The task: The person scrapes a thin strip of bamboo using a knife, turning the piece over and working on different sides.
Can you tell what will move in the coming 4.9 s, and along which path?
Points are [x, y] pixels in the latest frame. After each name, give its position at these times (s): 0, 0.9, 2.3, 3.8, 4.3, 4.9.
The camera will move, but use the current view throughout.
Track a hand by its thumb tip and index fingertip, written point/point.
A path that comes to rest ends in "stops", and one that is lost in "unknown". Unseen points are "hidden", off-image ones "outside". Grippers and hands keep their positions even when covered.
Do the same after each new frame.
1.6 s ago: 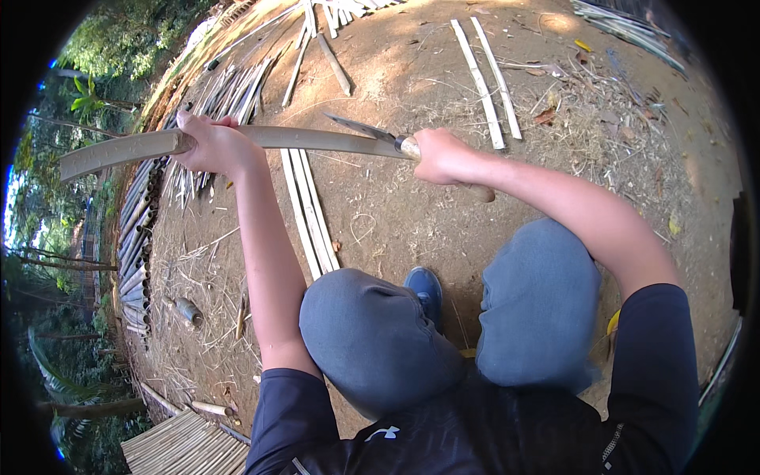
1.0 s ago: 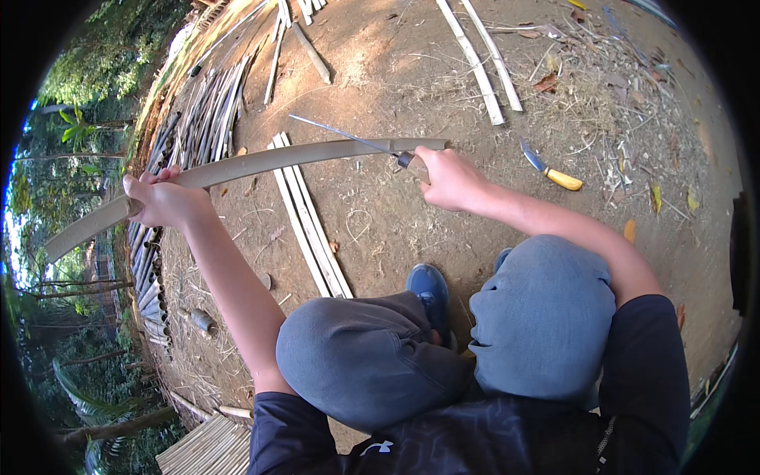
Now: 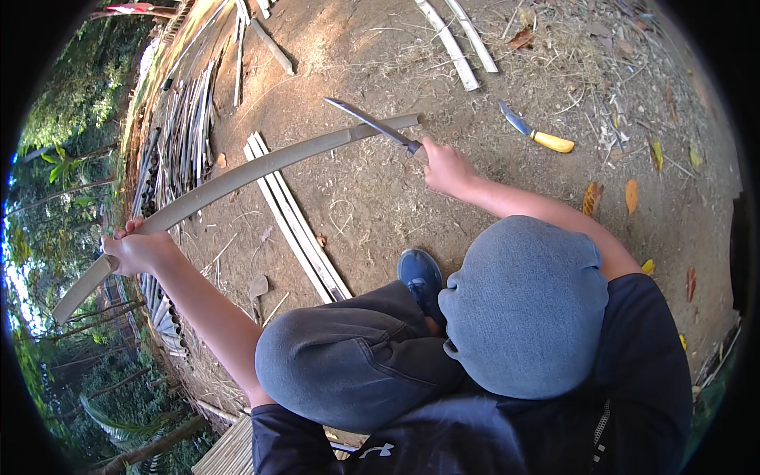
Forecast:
wooden-handled knife with holes in the blade: [407, 144] [429, 134] [414, 143] [446, 153] [457, 161] [447, 157]
left hand: [104, 235]/[111, 244] [102, 247]/[105, 232] [98, 285]/[108, 240] [105, 279]/[118, 246] [102, 277]/[116, 245] [107, 284]/[118, 248]
right hand: [433, 169]/[429, 154] [445, 163]/[446, 151] [435, 169]/[433, 156] [468, 182]/[467, 167] [477, 191]/[477, 176] [469, 186]/[468, 172]

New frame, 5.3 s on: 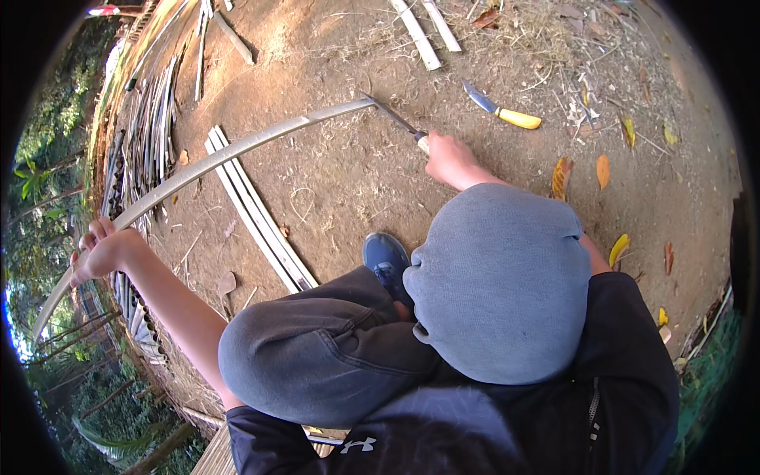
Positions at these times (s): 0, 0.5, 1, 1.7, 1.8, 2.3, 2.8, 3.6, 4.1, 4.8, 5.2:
long bamboo strip with dark skin and pale inner side: [194, 171] [167, 185] [161, 190] [177, 184] [178, 188] [179, 187] [183, 182] [125, 230] [85, 221] [134, 211] [128, 211]
wooden-handled knife with holes in the blade: [417, 134] [411, 117] [327, 121] [373, 97] [353, 111] [359, 117] [380, 113] [279, 115] [206, 93] [236, 124] [245, 110]
left hand: [73, 291]/[79, 250] [71, 278]/[78, 257] [72, 266]/[81, 259] [73, 270]/[85, 260] [74, 275]/[89, 263] [76, 277]/[87, 263] [78, 271]/[89, 258] [44, 349]/[43, 308] [46, 360]/[40, 303] [64, 311]/[87, 300] [56, 305]/[83, 296]
right hand: [438, 161]/[435, 146] [432, 143]/[431, 132] [369, 142]/[363, 127] [393, 122]/[392, 111] [382, 134]/[379, 123] [388, 140]/[383, 126] [403, 133]/[399, 121] [322, 135]/[321, 125] [259, 116]/[255, 101] [286, 138]/[276, 123] [295, 130]/[290, 114]

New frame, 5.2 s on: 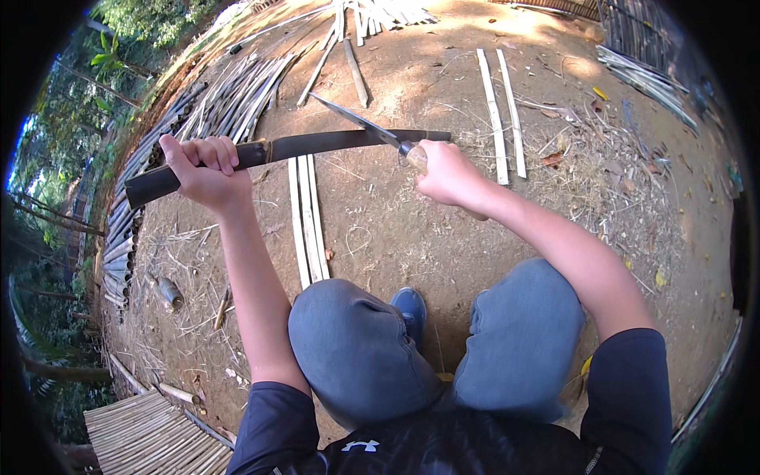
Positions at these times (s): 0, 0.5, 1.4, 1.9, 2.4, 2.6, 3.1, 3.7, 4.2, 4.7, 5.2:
long bamboo strip with dark skin and pale inner side: [304, 144] [299, 147] [299, 150] [300, 150] [308, 145] [305, 149] [310, 144] [311, 144] [307, 135] [287, 147] [281, 152]
wooden-handled knife with holes in the blade: [401, 146] [381, 149] [402, 145] [383, 154] [421, 145] [405, 152] [438, 148] [445, 149] [458, 149] [347, 139] [373, 147]
left hand: [159, 142]/[195, 164] [157, 159]/[185, 174] [155, 158]/[177, 179] [151, 158]/[172, 184] [154, 154]/[172, 178] [153, 158]/[169, 183] [154, 154]/[173, 177] [156, 152]/[173, 176] [153, 140]/[182, 158] [158, 142]/[207, 157] [183, 124]/[227, 151]
right hand: [429, 181]/[427, 168] [411, 178]/[406, 164] [426, 176]/[420, 164] [417, 184]/[410, 168] [430, 176]/[430, 164] [424, 182]/[422, 170] [446, 173]/[448, 163] [452, 172]/[454, 166] [465, 169]/[468, 166] [382, 181]/[378, 164] [400, 194]/[396, 168]

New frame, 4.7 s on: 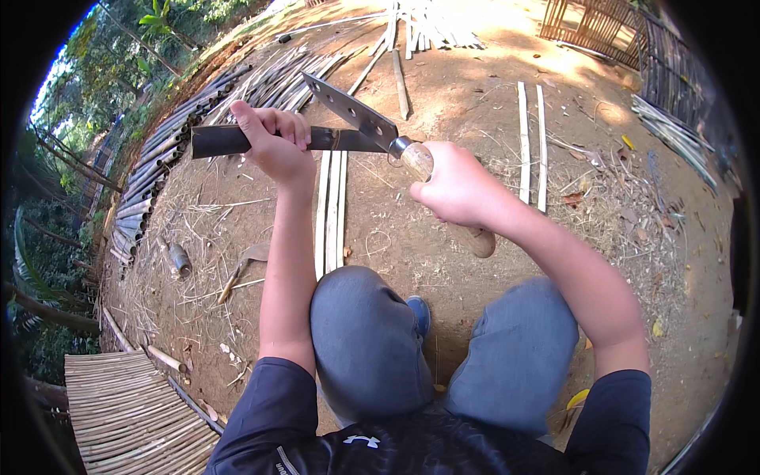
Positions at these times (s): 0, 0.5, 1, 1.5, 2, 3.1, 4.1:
wooden-handled knife with holes in the blade: [395, 145] [418, 156] [411, 160] [390, 156] [382, 153] [403, 162] [392, 154]
left hand: [227, 107]/[270, 133] [257, 97]/[291, 131] [257, 97]/[287, 130] [246, 104]/[278, 133] [244, 101]/[278, 130] [236, 106]/[269, 131] [234, 104]/[269, 130]
right hand: [420, 188]/[418, 173] [435, 202]/[434, 178] [429, 207]/[431, 183] [416, 205]/[413, 180] [413, 201]/[409, 174] [433, 209]/[433, 188] [416, 202]/[417, 183]

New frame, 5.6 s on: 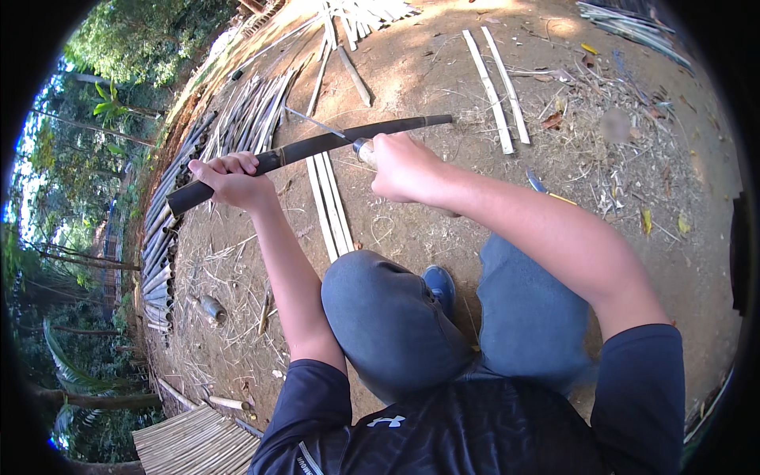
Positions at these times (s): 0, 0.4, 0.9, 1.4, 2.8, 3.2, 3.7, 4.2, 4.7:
wooden-handled knife with holes in the blade: [356, 145] [362, 153] [428, 125] [415, 136] [397, 140] [395, 145] [408, 146] [351, 152] [377, 149]
left hand: [187, 168]/[221, 174] [183, 171]/[217, 178] [188, 170]/[221, 176] [184, 182]/[216, 190] [182, 185]/[208, 196] [177, 190]/[204, 199] [175, 189]/[201, 200] [178, 182]/[208, 192] [184, 185]/[211, 196]
right hand: [390, 184]/[388, 171] [408, 180]/[399, 163] [445, 149]/[449, 142] [434, 158]/[432, 147] [423, 163]/[418, 152] [423, 166]/[416, 155] [432, 168]/[426, 157] [393, 165]/[381, 151] [411, 172]/[403, 159]

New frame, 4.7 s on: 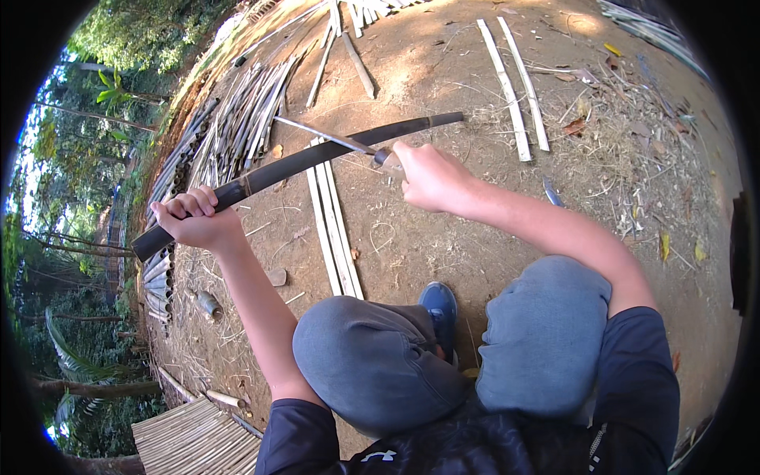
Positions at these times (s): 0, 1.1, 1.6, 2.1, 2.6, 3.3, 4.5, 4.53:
long bamboo strip with dark skin and pale inner side: [287, 166] [297, 163] [296, 163] [310, 147] [310, 133] [320, 154] [312, 168] [311, 170]
wooden-handled knife with holes in the blade: [378, 154] [370, 159] [381, 157] [446, 137] [475, 156] [438, 167] [426, 168] [422, 169]
left hand: [152, 208]/[182, 219] [151, 202]/[178, 222] [152, 203]/[176, 222] [140, 197]/[172, 183] [233, 136]/[218, 132] [160, 174]/[200, 166] [186, 182]/[201, 193] [186, 184]/[199, 194]
right hand: [416, 184]/[408, 167] [414, 178]/[401, 165] [424, 180]/[414, 164] [460, 166]/[462, 158] [476, 178]/[479, 172] [450, 193]/[455, 186] [442, 192]/[441, 188] [441, 194]/[438, 189]

